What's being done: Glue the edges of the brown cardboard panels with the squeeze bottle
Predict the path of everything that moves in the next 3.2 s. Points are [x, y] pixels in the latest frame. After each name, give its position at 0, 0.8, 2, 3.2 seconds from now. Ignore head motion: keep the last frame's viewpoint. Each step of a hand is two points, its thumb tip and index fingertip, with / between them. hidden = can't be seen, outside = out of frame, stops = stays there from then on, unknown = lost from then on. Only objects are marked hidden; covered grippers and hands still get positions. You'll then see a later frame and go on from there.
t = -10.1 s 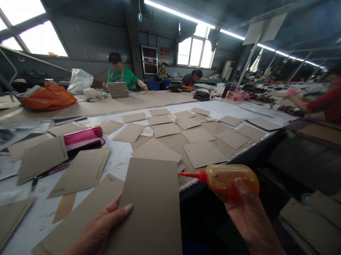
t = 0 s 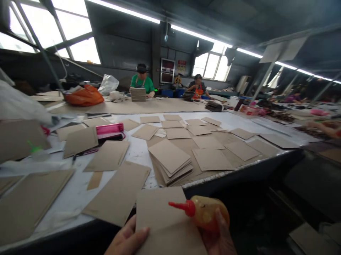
squeeze glue bottle with red nozzle: [207, 212] [214, 182] [210, 188] [203, 180]
brown cardboard panel: [166, 227] [145, 214] [141, 191] [141, 166]
left hand: [144, 228]/[150, 209] [130, 200]/[133, 185] [132, 172]/[133, 161] [128, 174]/[124, 163]
right hand: [214, 205]/[197, 203] [218, 183]/[220, 172] [214, 185]/[211, 174] [206, 176]/[196, 171]

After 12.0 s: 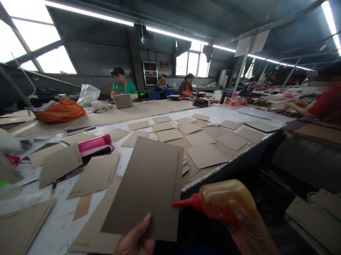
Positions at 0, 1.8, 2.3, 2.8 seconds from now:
squeeze glue bottle with red nozzle: [225, 200] [236, 169] [234, 177] [239, 156]
right hand: [228, 199]/[225, 185] [241, 167]/[233, 157] [240, 175]/[233, 164] [248, 152]/[236, 147]

